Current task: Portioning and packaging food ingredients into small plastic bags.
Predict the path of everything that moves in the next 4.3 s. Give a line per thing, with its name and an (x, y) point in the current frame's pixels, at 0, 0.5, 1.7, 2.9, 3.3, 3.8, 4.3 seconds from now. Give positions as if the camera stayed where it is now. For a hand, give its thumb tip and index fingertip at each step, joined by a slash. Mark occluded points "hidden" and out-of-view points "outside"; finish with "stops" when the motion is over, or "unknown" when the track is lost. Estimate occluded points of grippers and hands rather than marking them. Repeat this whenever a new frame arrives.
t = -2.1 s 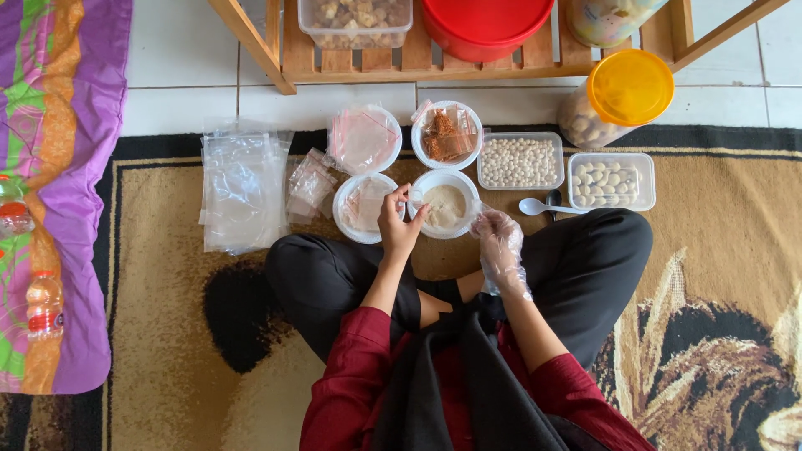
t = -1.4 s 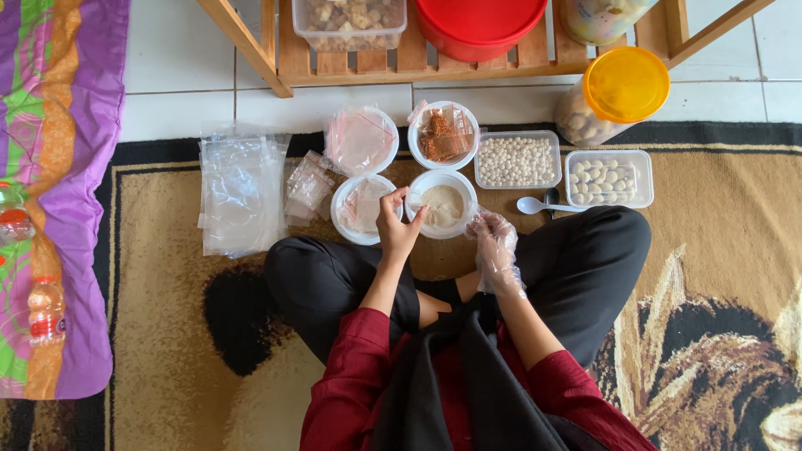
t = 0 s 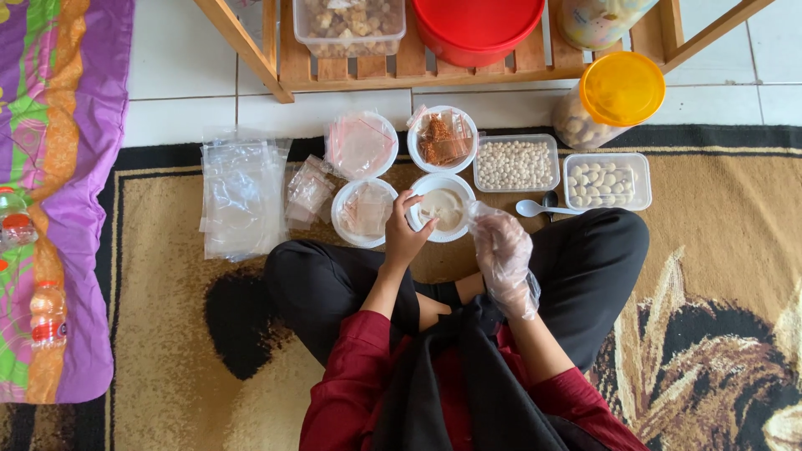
small clear plastic bag: (417, 214) (406, 208) (417, 214) (399, 208) stops
left hand: (437, 222)/(412, 190) (422, 210)/(392, 186) (434, 224)/(413, 189) (418, 211)/(382, 185) stops
right hand: (481, 224)/(478, 224) (472, 221)/(469, 219) (496, 206)/(499, 210) (472, 218)/(472, 218) (473, 221)/(474, 218) (491, 212)/(491, 212) (473, 211)/(471, 210)

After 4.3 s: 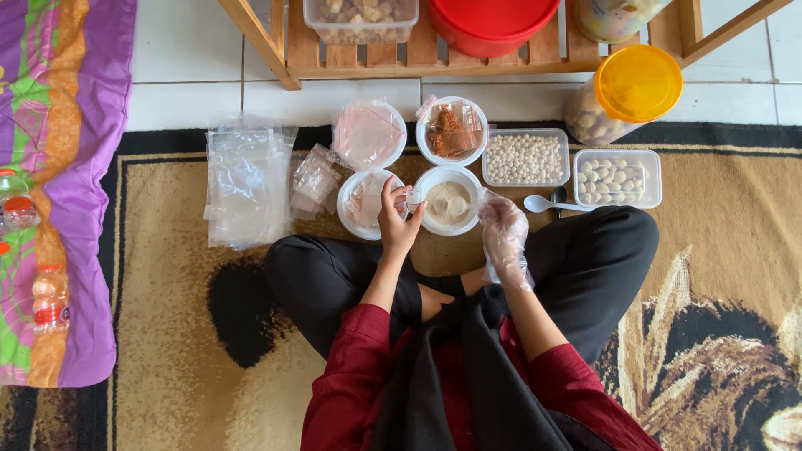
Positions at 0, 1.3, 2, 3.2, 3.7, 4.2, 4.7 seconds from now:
small translucent plastic spoon: (466, 205) (456, 214) (452, 216) (464, 203) (467, 208) (454, 210) (467, 208)
right hand: (481, 204)/(480, 203) (467, 225)/(467, 215) (463, 234)/(465, 242) (482, 207)/(474, 203) (484, 216)/(476, 212) (464, 218)/(458, 218) (481, 203)/(486, 202)

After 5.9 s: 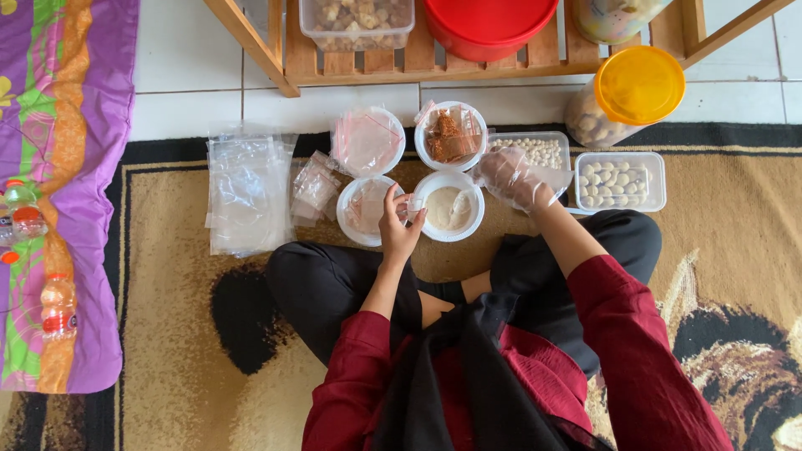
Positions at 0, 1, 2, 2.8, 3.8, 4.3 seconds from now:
small translucent plastic spoon: (460, 202) (468, 211) (461, 215) (460, 220) (460, 219) (467, 218)
right hand: (483, 172)/(482, 187) (482, 241)/(494, 241) (476, 228)/(477, 234) (468, 228)/(477, 232) (471, 230)/(466, 229) (478, 227)/(478, 231)

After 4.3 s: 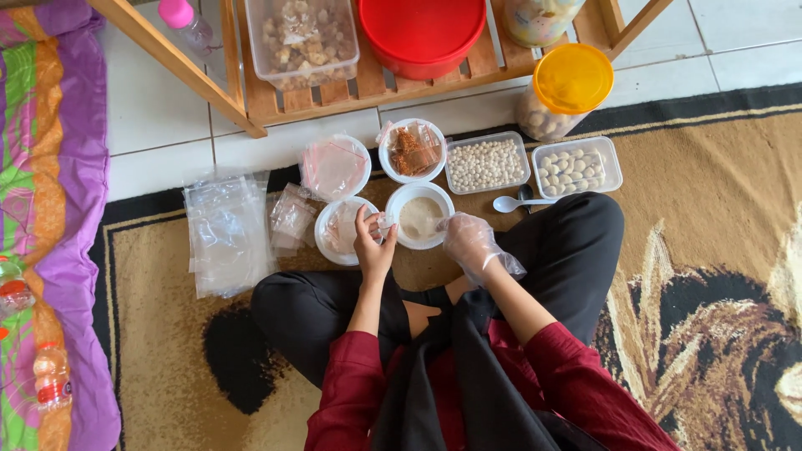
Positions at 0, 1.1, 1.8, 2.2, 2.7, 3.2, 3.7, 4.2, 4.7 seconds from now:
right hand: (448, 231)/(449, 235) (445, 215)/(439, 215) (440, 210)/(434, 209) (455, 214)/(464, 222) (450, 220)/(456, 222) (461, 225)/(471, 225) (454, 225)/(463, 231) (445, 231)/(460, 238) (443, 217)/(451, 222)

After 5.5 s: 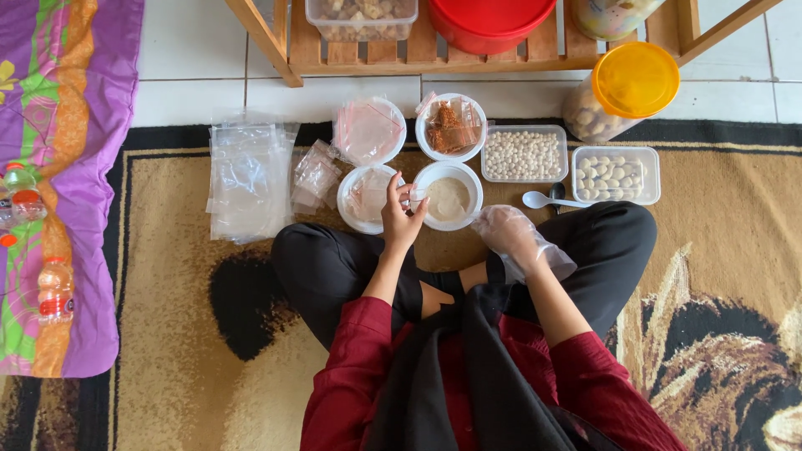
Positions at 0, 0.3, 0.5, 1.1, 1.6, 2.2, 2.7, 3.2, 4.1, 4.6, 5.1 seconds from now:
small clear plastic bag: (414, 197) (414, 197) (414, 198) (414, 196) (413, 197) (413, 197) (414, 198) (414, 197) (415, 196) (414, 197) (438, 203)
small translucent plastic spoon: (466, 213) (457, 210) (452, 211) (460, 206) (452, 209) (470, 207) (474, 196) (471, 199) (465, 205) (470, 201) (471, 201)
left hand: (426, 201)/(398, 173) (426, 202)/(398, 172) (426, 202)/(398, 173) (427, 201)/(399, 173) (426, 202)/(398, 173) (427, 202)/(399, 173) (427, 203)/(399, 174) (426, 202)/(398, 174) (428, 201)/(400, 172) (426, 200)/(398, 173) (449, 218)/(426, 172)
right hand: (480, 222)/(481, 225) (478, 223)/(482, 231) (469, 229)/(476, 238) (466, 231)/(475, 237) (469, 229)/(479, 239) (481, 215)/(490, 218) (486, 189)/(496, 183) (480, 208)/(488, 202) (482, 208)/(481, 203) (487, 211)/(492, 208) (480, 203)/(476, 197)

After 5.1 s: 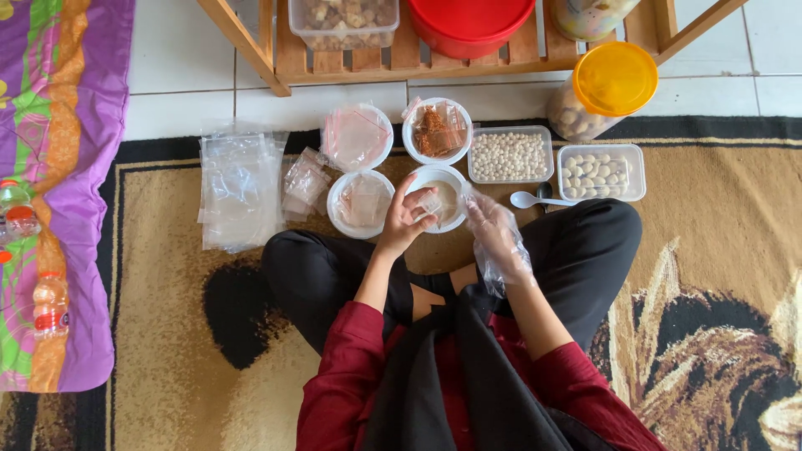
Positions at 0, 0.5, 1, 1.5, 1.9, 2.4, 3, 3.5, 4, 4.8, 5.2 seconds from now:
small clear plastic bag: (426, 204) (444, 216) (447, 208) (453, 206) (456, 214) (462, 218) (463, 216) (461, 221) (466, 226) (461, 229) (456, 229)
left hand: (437, 218)/(413, 174) (436, 208)/(422, 184) (435, 200)/(429, 182) (450, 207)/(441, 193) (453, 214)/(454, 206) (461, 221)/(460, 218) (458, 217)/(455, 218) (463, 218)/(458, 221) (464, 221)/(460, 228) (453, 229)/(445, 230) (453, 230)/(444, 228)
right hand: (467, 202)/(463, 197) (460, 207)/(460, 197) (460, 214)/(464, 200) (462, 215)/(472, 200) (469, 208)/(469, 203) (473, 216)/(477, 218) (483, 218)/(485, 218) (473, 228)/(479, 224) (479, 231)/(481, 229) (483, 226)/(489, 226) (476, 229)/(483, 228)

